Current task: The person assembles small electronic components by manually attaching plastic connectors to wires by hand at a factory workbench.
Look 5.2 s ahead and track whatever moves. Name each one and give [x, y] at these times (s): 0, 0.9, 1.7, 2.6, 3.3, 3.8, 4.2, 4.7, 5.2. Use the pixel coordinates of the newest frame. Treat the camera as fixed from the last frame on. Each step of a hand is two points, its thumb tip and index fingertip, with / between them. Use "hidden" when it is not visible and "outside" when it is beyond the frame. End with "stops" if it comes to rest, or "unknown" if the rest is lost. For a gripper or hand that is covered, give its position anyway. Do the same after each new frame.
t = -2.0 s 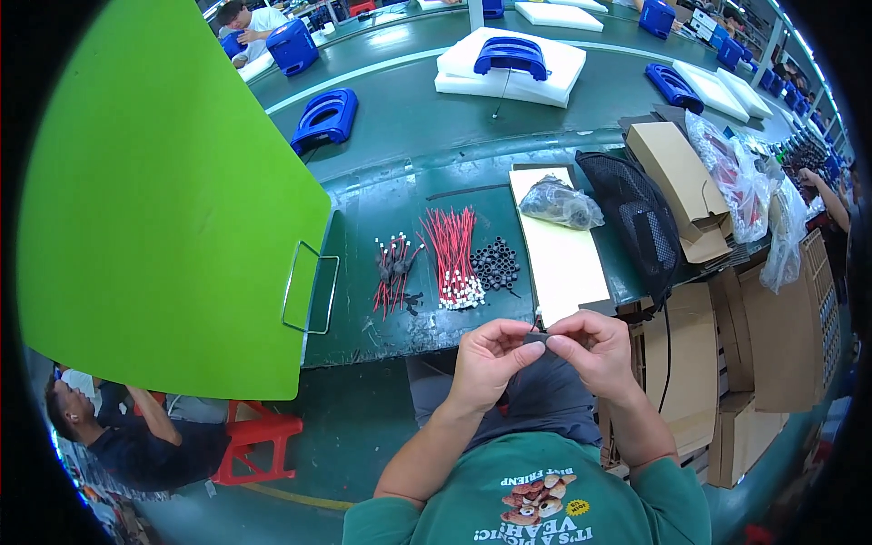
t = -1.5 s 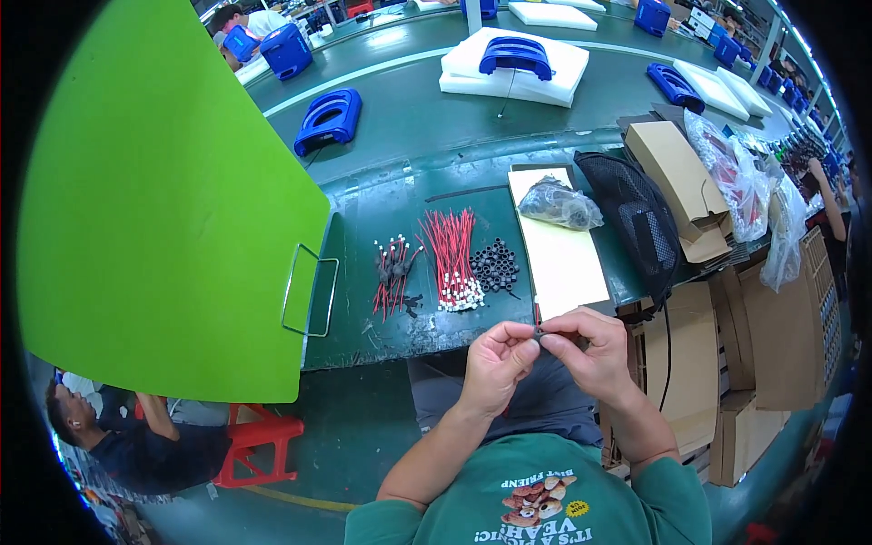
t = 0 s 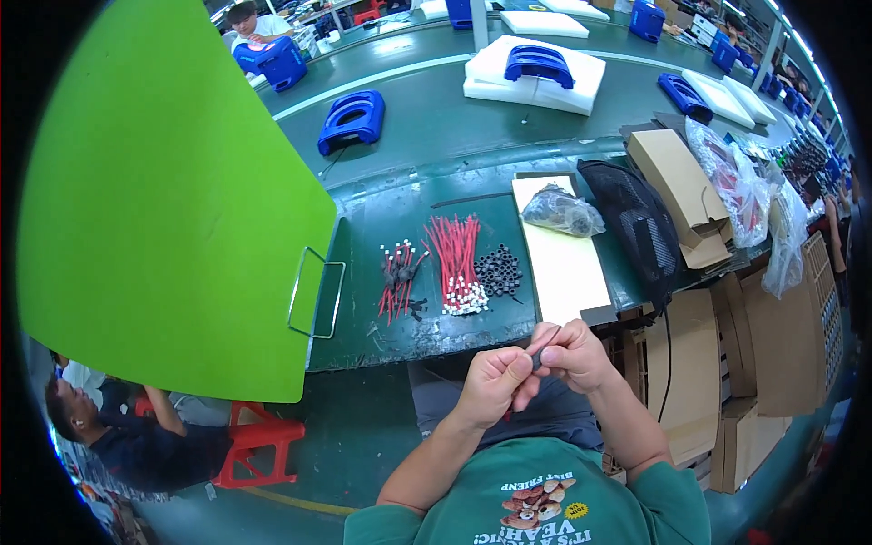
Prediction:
red-black wire with foam-wrapped ring: [537, 357] [519, 349] [523, 352] [403, 284] hidden hidden hidden hidden hidden
red-black wire with white connector: hidden hidden hidden hidden [428, 282] [578, 305] [576, 318] [569, 322] [563, 323]
left hand: [529, 358]/[544, 367] [516, 355]/[530, 364] [511, 359]/[524, 368] [407, 290]/[400, 290] [437, 311]/[433, 307] [522, 333]/[521, 321] [514, 296]/[511, 293] [510, 305]/[516, 299] [511, 308]/[511, 302]
right hand: [543, 353]/[533, 350] [527, 334]/[517, 339] [528, 330]/[526, 341] [531, 341]/[526, 325] [525, 353]/[518, 341] [576, 305]/[564, 298] [579, 317]/[566, 312] [572, 321]/[560, 316] [566, 321]/[553, 318]

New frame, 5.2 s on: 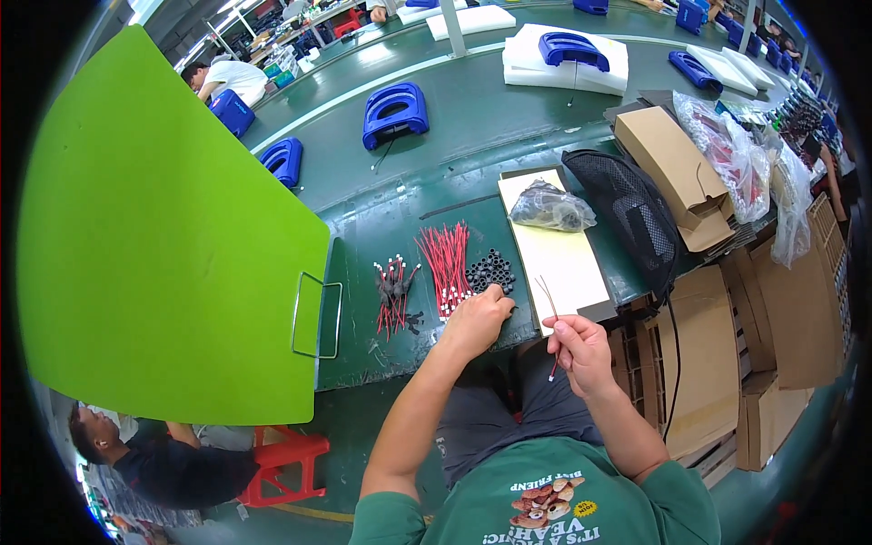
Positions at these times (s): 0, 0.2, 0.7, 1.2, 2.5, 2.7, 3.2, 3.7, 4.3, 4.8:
red-black wire with white connector: [557, 324] [553, 327] [514, 352] [521, 348] [543, 365] [534, 362] [527, 351] [530, 350] [523, 361] [539, 369]
small black ferrite ring: hidden hidden [498, 326] hidden [539, 382] [530, 370] [523, 357] [528, 357] [527, 364] [539, 386]
left hand: [507, 312]/[507, 305] [517, 307]/[516, 302] [487, 323]/[494, 319] [515, 343]/[525, 336] [530, 376]/[532, 378] [520, 365]/[523, 366] [509, 355]/[516, 354] [513, 351]/[519, 348] [516, 359]/[527, 353] [533, 382]/[542, 379]
right hand: [561, 321]/[547, 320] [557, 331]/[544, 333] [523, 367]/[523, 365] [530, 358]/[525, 366] [567, 332]/[556, 336] [568, 345]/[561, 346] [547, 364]/[547, 358] [534, 371]/[537, 363] [535, 373]/[535, 361] [546, 331]/[544, 340]

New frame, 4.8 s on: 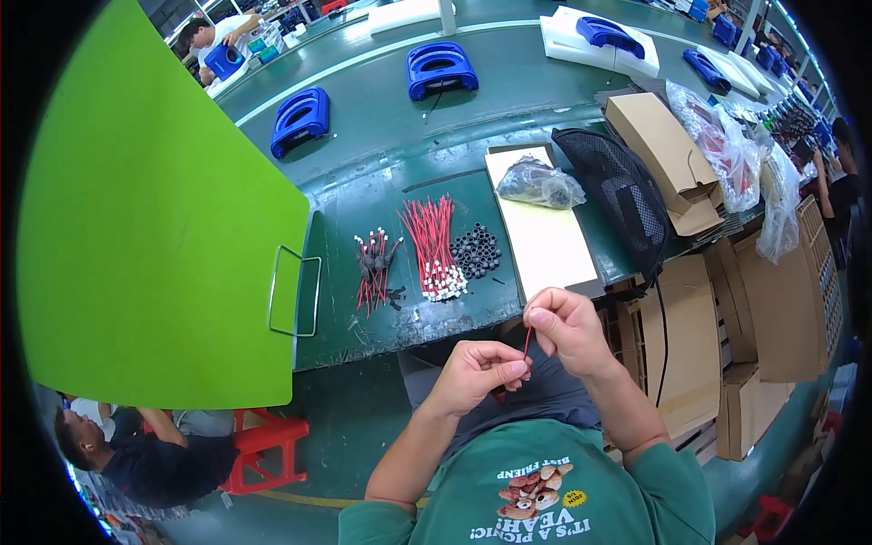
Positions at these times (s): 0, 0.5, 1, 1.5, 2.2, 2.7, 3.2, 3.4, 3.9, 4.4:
red-black wire with white connector: [526, 349] [525, 357] [522, 314] [546, 272] [549, 273] [558, 295] [548, 309] [546, 315] stops
small black ferrite ring: [526, 367] [535, 331] [542, 300] [547, 273] [550, 274] [558, 295] hidden hidden hidden hidden
dark gray foam tape strip: [585, 289] [585, 289] [585, 289] [574, 293] [589, 282] [581, 309] [561, 319] [565, 326] [561, 328] [549, 327]
left hand: [520, 362]/[529, 359] [523, 371]/[527, 372] [518, 320]/[530, 319] [547, 277]/[550, 275] [547, 280]/[547, 279] [553, 301]/[557, 297] [545, 319]/[551, 315] [544, 324]/[551, 318] [522, 321]/[525, 309] [541, 328]/[535, 316]
right hand: [534, 309]/[532, 318] [533, 311]/[531, 318] [529, 356]/[530, 346] [574, 295]/[569, 286] [598, 293]/[607, 290] [591, 296]/[588, 273] [575, 302]/[569, 279] [581, 297]/[578, 267] [563, 298]/[561, 297] [554, 303]/[552, 295]

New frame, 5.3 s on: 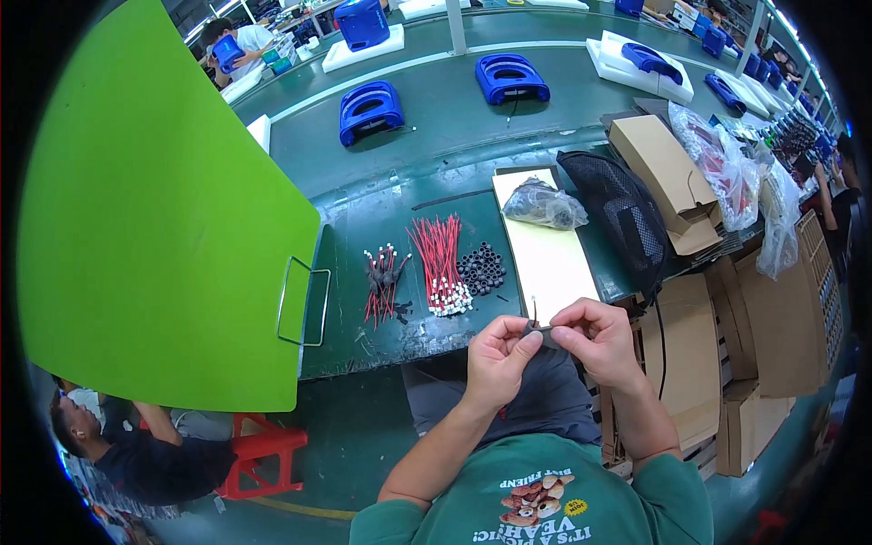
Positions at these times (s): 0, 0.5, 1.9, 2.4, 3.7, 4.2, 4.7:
red-black wire with white connector: [533, 326] [538, 333] [521, 345] [384, 285] hidden hidden hidden
red-black wire with white connector: hidden hidden hidden hidden [435, 274] [557, 319] [567, 331]
left hand: [535, 335]/[536, 327] [529, 333]/[537, 336] [524, 350]/[520, 350] [385, 289]/[386, 297] [439, 294]/[436, 296] [513, 346]/[510, 345] [505, 274]/[500, 267]
right hand: [558, 333]/[557, 325] [550, 332]/[546, 316] [527, 334]/[535, 344] [518, 338]/[511, 331] [510, 354]/[502, 350] [565, 302]/[553, 290] [570, 315]/[560, 306]

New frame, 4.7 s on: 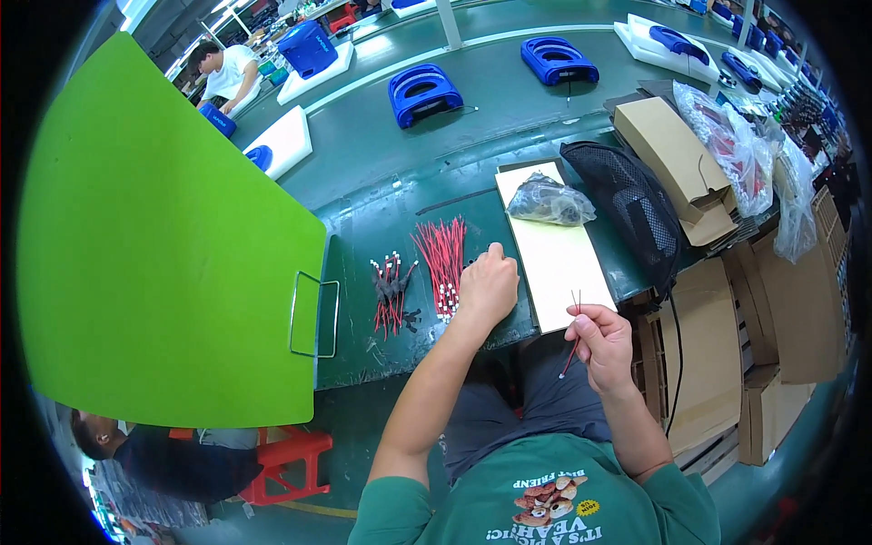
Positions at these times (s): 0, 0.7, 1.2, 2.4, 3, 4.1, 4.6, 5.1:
red-black wire with white connector: [578, 334] [529, 345] [529, 343] [543, 360] [529, 350] [527, 347] [529, 345] [529, 352]
small black ferrite ring: hidden [515, 330] [525, 342] [535, 382] [523, 354] stops
left hand: [515, 275]/[510, 267] [504, 332]/[509, 322] [512, 341]/[516, 330] [528, 374]/[532, 375] [508, 350]/[515, 349] [510, 347]/[514, 346] [513, 349]/[521, 339] [515, 357]/[525, 351]
right hand: [581, 316]/[570, 308] [537, 351]/[533, 354] [533, 350]/[525, 353] [565, 319]/[554, 321] [547, 361]/[554, 358] [540, 364]/[549, 364] [531, 365]/[534, 360] [537, 368]/[536, 360]

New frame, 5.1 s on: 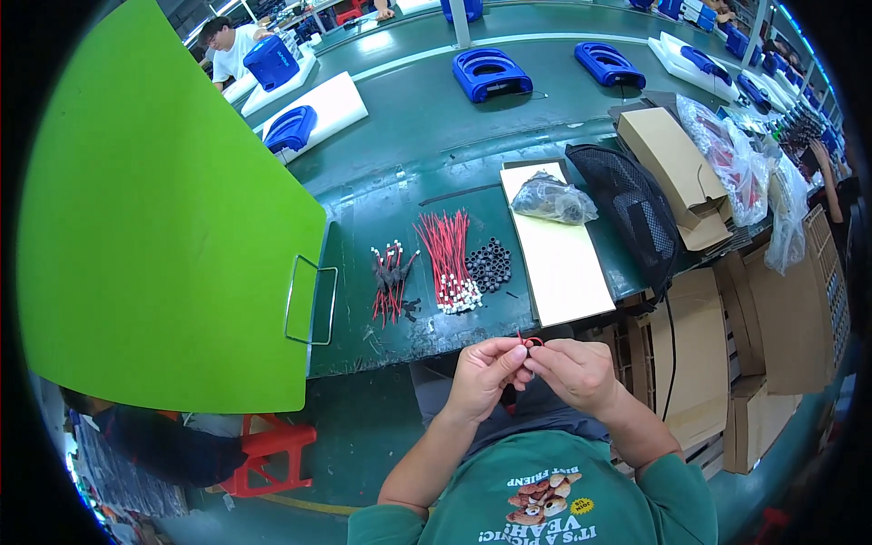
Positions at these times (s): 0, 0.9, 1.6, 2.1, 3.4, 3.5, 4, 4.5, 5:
red-black wire with white connector: [530, 345] [528, 350] [542, 367] [473, 190] [430, 214] [428, 224] [542, 369] [532, 346] [521, 325]
small black ferrite ring: [527, 347] [520, 364] hidden hidden hidden hidden hidden hidden hidden
yellow backing paper sheet: [559, 248] [559, 248] [559, 248] [559, 248] [518, 270] [518, 286] [553, 400] [575, 367] [574, 354]
clear plastic bag of dark parts: [553, 200] [553, 200] [553, 200] [547, 198] [540, 187] stops
left hand: [516, 349]/[526, 343] [517, 353]/[533, 350] [541, 381]/[541, 386] [490, 205]/[494, 205] [462, 235]/[455, 231] [462, 246]/[452, 240] [533, 360]/[539, 343] [520, 313]/[538, 313] [550, 342]/[549, 336]
right hand: [538, 360]/[538, 351] [545, 299]/[541, 311] [545, 326]/[545, 334] [564, 210]/[573, 186] [568, 226]/[566, 201] [565, 291]/[558, 245] [571, 362]/[561, 356] [605, 356]/[600, 359] [621, 336]/[615, 331]

